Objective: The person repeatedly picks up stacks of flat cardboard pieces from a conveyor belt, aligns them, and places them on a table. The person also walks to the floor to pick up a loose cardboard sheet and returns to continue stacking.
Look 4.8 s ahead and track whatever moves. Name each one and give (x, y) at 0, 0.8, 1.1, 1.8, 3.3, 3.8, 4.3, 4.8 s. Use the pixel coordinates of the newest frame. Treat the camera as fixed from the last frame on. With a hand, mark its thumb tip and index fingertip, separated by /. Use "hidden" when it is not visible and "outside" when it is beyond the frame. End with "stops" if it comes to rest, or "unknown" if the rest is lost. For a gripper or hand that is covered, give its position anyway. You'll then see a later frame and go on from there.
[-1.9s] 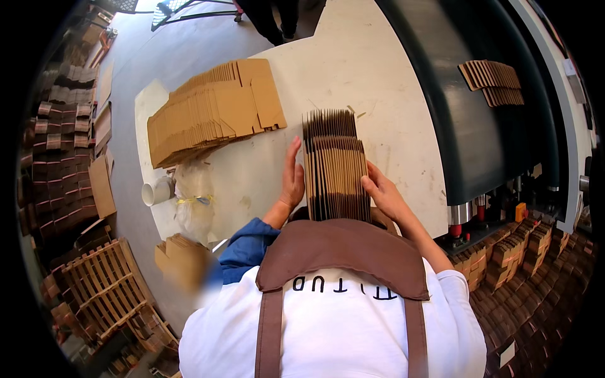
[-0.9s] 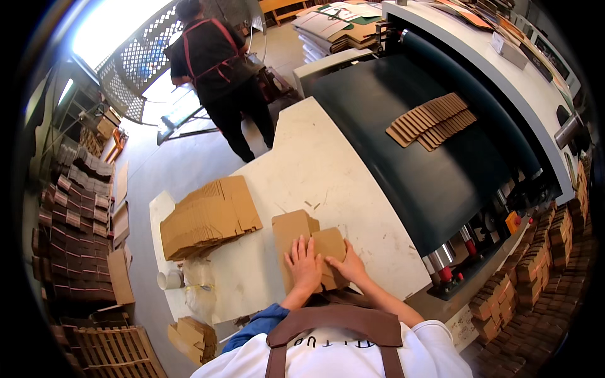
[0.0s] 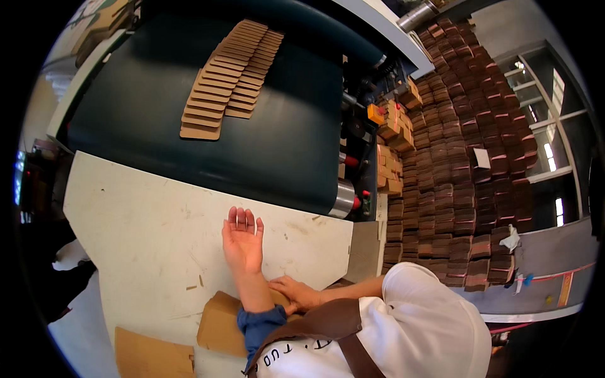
stack of flat cardboard blanks: (236, 321) (251, 313) (250, 333) outside hidden hidden hidden hidden
left hand: (225, 222)/(232, 211) (280, 305)/(262, 299) (273, 345)/(249, 348) outside outside outside unknown
right hand: (282, 313)/(266, 282) (268, 258)/(268, 262) (261, 280)/(262, 277) outside outside outside outside unknown

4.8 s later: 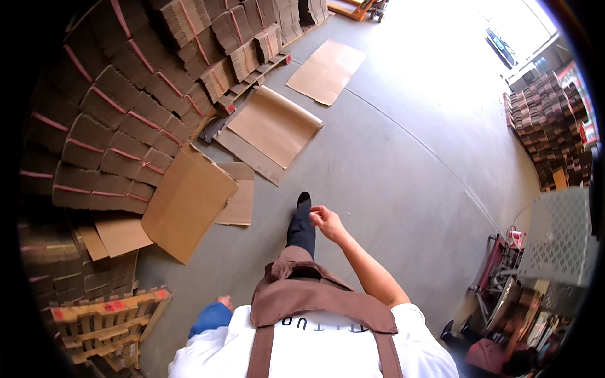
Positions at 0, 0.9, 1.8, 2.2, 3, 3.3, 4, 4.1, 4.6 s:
large brown cardboard sheet: (326, 72) (326, 72) (352, 98) (378, 194) outside outside outside outside outside
left hand: (234, 301)/(233, 305) (320, 111)/(319, 116) (340, 86)/(342, 88) (381, 138)/(390, 147) outside outside outside outside outside
right hand: (312, 216)/(312, 212) (355, 137)/(358, 135) (354, 125)/(373, 115) (343, 216)/(354, 215) (214, 377)/outside outside outside outside outside

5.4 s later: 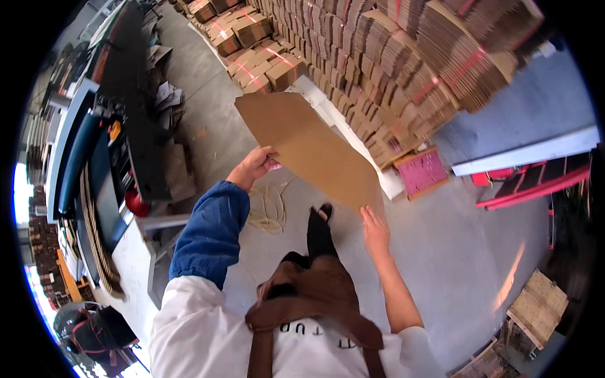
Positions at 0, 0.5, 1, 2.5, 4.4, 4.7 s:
large brown cardboard sheet: (312, 149) (325, 121) (325, 140) (309, 145) (301, 135) (301, 135)
yellow cord: (267, 208) (267, 208) (267, 208) (289, 197) (247, 206) (247, 206)
left hand: (275, 149)/(283, 146) (293, 133)/(302, 139) (287, 156)/(290, 159) (272, 162)/(273, 164) (254, 242)/(256, 250) (231, 224)/(235, 223)
right hand: (365, 225)/(365, 209) (306, 153)/(306, 145) (336, 203)/(331, 206) (377, 219)/(379, 220) (356, 254)/(358, 256) (354, 176)/(354, 178)

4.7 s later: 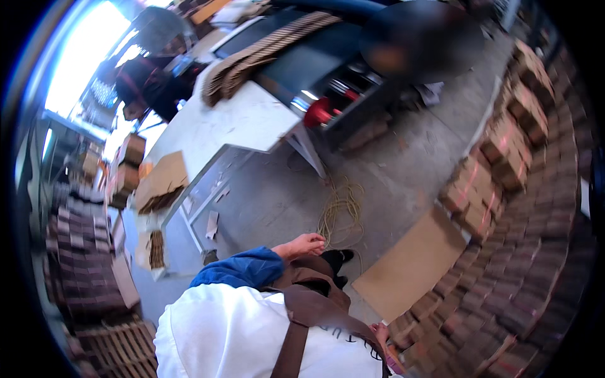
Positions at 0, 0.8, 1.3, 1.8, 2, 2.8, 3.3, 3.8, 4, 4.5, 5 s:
stack of flat cardboard blanks: hidden (239, 45) (239, 45) (239, 45) (239, 45) (235, 48) (234, 47) (230, 40) (233, 32) (255, 25) (258, 17)
left hand: (322, 241)/(324, 240) (227, 106)/(232, 112) (227, 102)/(230, 108) (217, 105)/(225, 112) (217, 105)/(224, 111) (223, 107)/(226, 110) (224, 107)/(227, 111) (221, 87)/(223, 92) (226, 57)/(231, 58) (264, 55)/(266, 54) (269, 50)/(259, 40)
right hand: (379, 321)/(378, 321) (322, 165)/(324, 165) (268, 81)/(271, 82) (261, 70)/(263, 74) (263, 67)/(263, 74) (261, 63)/(262, 69) (262, 61)/(262, 64) (264, 54)/(262, 56) (263, 53)/(261, 56) (287, 41)/(291, 37) (287, 35)/(287, 35)

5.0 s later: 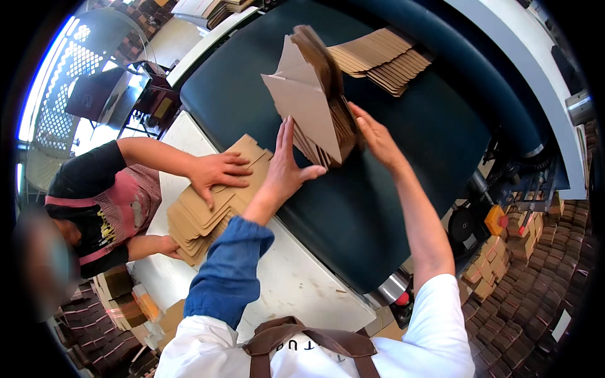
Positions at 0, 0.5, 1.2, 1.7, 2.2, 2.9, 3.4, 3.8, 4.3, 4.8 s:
stack of flat cardboard blanks: (314, 99) (199, 329) (229, 350) (235, 336) (219, 327) (241, 299) (236, 289) (237, 289) (248, 301) (220, 314)
left hand: (323, 174)/(289, 120) (238, 330)/(222, 246) (230, 332)/(235, 301) (230, 333)/(237, 303) (238, 329)/(220, 310) (299, 273)/(299, 260) (289, 227)/(300, 223) (283, 228)/(295, 224) (257, 325)/(251, 311) (210, 333)/(205, 311)
right hand: (359, 117)/(351, 104) (276, 301)/(295, 240) (273, 346)/(286, 313) (270, 336)/(286, 309) (265, 317)/(262, 305) (277, 309)/(283, 290) (273, 321)/(289, 298) (273, 322)/(289, 299) (303, 287)/(303, 290) (237, 321)/(239, 304)

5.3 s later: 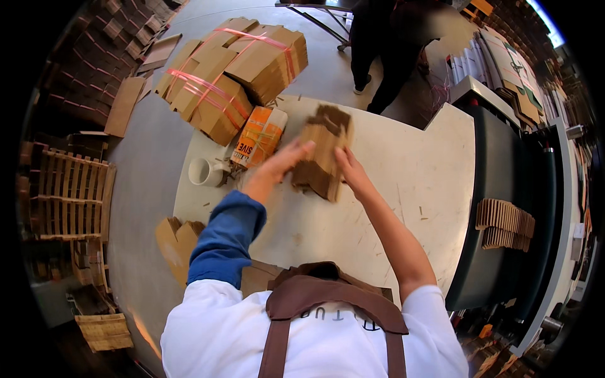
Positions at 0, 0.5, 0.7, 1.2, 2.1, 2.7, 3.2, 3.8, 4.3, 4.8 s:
stack of flat cardboard blanks: (322, 151) (295, 132) (309, 139) stops
stack of flat cardboard blanks: (506, 225) (506, 225) (506, 225) (506, 225) (503, 224) (516, 232) (468, 249) (421, 251) (424, 248) (402, 242)
left hand: (310, 146)/(310, 142) (244, 119)/(242, 110) (327, 162)/(332, 155) (456, 229)/(451, 228) (480, 229)/(477, 221) (491, 251)/(507, 220) (465, 252)/(457, 219) (413, 217)/(416, 197) (438, 224)/(436, 223) (376, 243)/(381, 222)
right hand: (338, 152)/(346, 150) (306, 152)/(313, 146) (337, 195)/(341, 190) (427, 256)/(423, 254) (506, 235)/(508, 235) (516, 238)/(513, 228) (478, 236)/(465, 234) (432, 259)/(429, 245) (424, 268)/(422, 254) (412, 253)/(413, 241)

